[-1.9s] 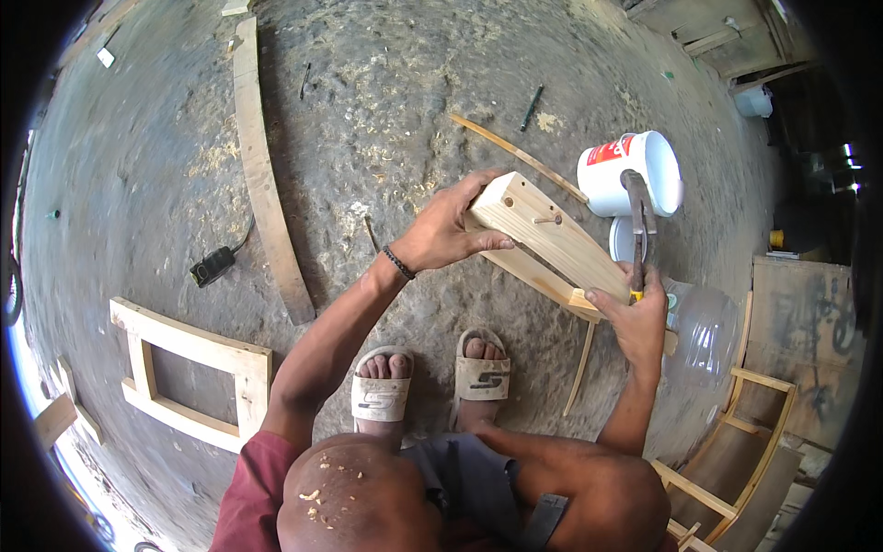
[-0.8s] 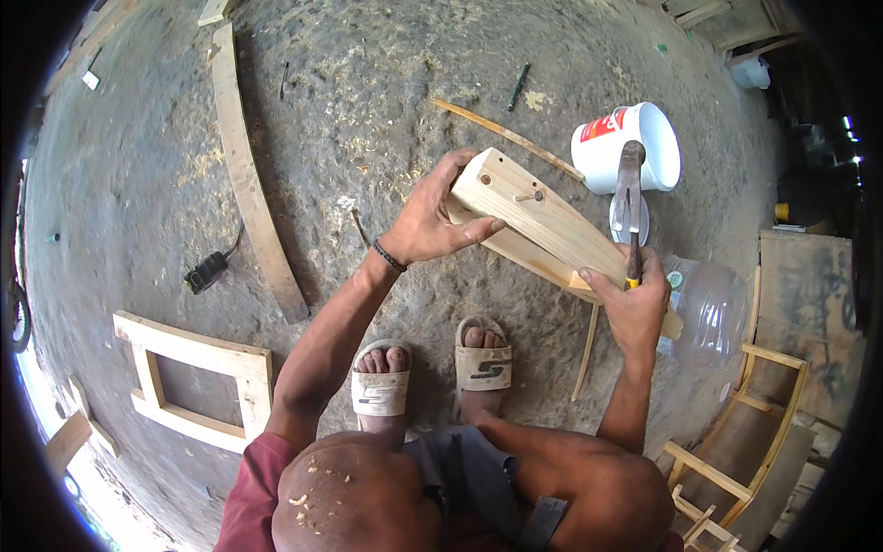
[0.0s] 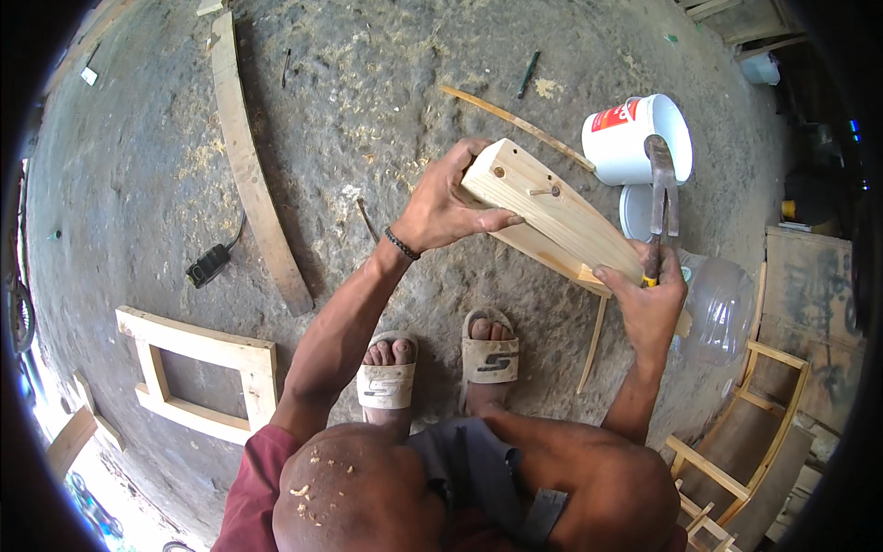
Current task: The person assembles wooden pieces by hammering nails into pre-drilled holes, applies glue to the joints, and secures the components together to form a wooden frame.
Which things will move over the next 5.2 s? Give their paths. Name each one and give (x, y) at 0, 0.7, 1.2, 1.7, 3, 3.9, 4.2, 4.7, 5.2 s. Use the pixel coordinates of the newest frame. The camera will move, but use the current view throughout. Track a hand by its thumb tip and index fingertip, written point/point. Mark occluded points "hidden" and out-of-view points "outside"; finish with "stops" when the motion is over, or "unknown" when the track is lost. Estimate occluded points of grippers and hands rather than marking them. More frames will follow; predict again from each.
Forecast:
claw hammer with yellow-banded handle: (658, 211) (712, 272) (694, 286) (682, 300) (729, 291) (710, 291) (709, 290) (717, 304) (720, 319)
wooden frame with tapered plank: (559, 221) (575, 236) stops
right hand: (601, 269)/(632, 247) (677, 300)/(689, 298) (668, 313)/(678, 315) (671, 316)/(680, 311) (701, 292)/(703, 294) (673, 313)/(683, 317) (674, 310)/(679, 305) (678, 309)/(682, 303) (680, 310)/(683, 320)

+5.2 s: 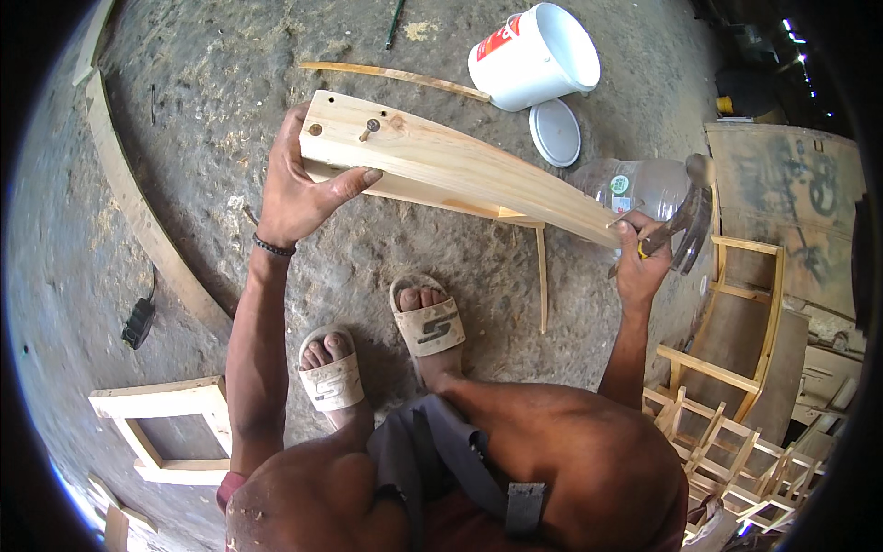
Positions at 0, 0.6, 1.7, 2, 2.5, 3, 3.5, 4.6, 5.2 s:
claw hammer with yellow-banded handle: (673, 224) (668, 226) (683, 227) (688, 223) (686, 230) (686, 230) (681, 227) (534, 184) (832, 341)
left hand: (376, 176)/(339, 113) (375, 176)/(339, 111) (378, 174)/(340, 109) (381, 174)/(343, 108) (377, 179)/(343, 109) (383, 179)/(339, 105) (410, 182)/(290, 95) (420, 153)/(322, 113) (423, 151)/(327, 114)
right hand: (623, 223)/(630, 234) (623, 221)/(637, 231) (637, 214)/(652, 227) (641, 210)/(653, 223) (641, 216)/(651, 229) (641, 217)/(650, 230) (637, 216)/(645, 232) (539, 276)/(530, 246) (812, 319)/(793, 305)

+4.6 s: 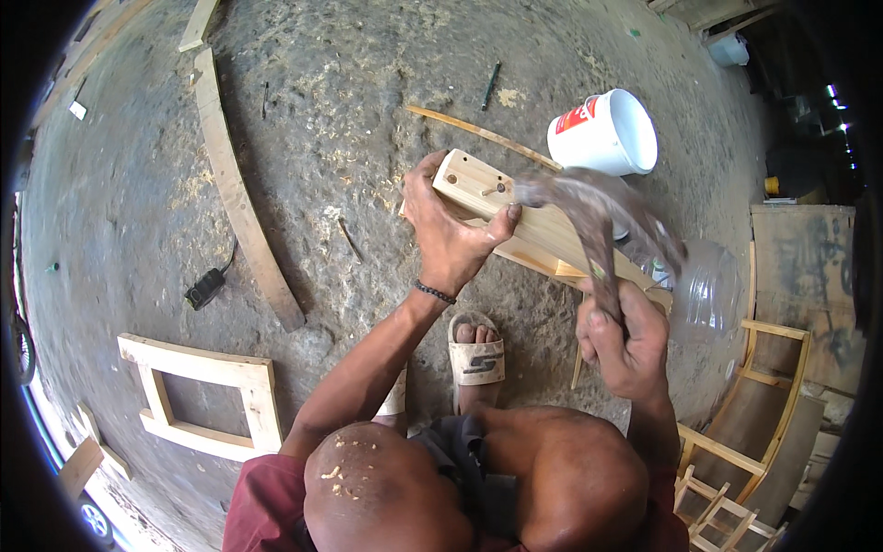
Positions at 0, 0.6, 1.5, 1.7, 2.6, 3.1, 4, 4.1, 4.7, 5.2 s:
claw hammer with yellow-banded handle: (597, 248) (799, 362) (767, 242) (578, 227) (552, 229) (594, 205) (560, 193) (560, 196) (623, 193) (579, 211)
wooden frame with tapered plank: (549, 232) (552, 231) (549, 229) (556, 230) (545, 228) (531, 213) (531, 210) (531, 213) (552, 226) (543, 225)
left hand: (514, 210)/(438, 159) (515, 209)/(442, 160) (514, 210)/(442, 161) (520, 212)/(449, 158) (463, 218)/(450, 120) (462, 216)/(480, 160) (486, 199)/(496, 153) (484, 198)/(495, 154) (475, 203)/(492, 156) (464, 216)/(469, 176)
right hand: (590, 317)/(587, 294) (784, 349)/(764, 335) (684, 291)/(672, 275) (595, 288)/(591, 285) (554, 283)/(548, 258) (589, 273)/(583, 240) (560, 260)/(564, 232) (558, 262)/(563, 232) (623, 256)/(615, 228) (591, 268)/(585, 258)

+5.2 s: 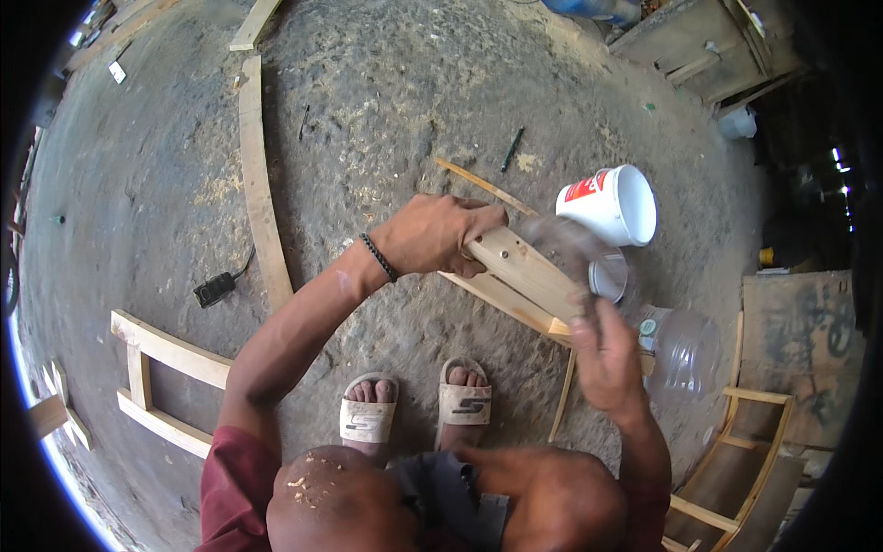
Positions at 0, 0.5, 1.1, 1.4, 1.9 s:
claw hammer with yellow-banded handle: (579, 273) (596, 266) (754, 356) (595, 267) (556, 286)
left hand: (476, 266)/(486, 232) (477, 263)/(486, 226) (477, 263)/(485, 227) (478, 263)/(486, 227) (475, 258)/(500, 214)
right hand: (585, 323)/(579, 314) (589, 317)/(582, 303) (650, 346)/(631, 328) (587, 316)/(583, 305) (545, 322)/(547, 315)

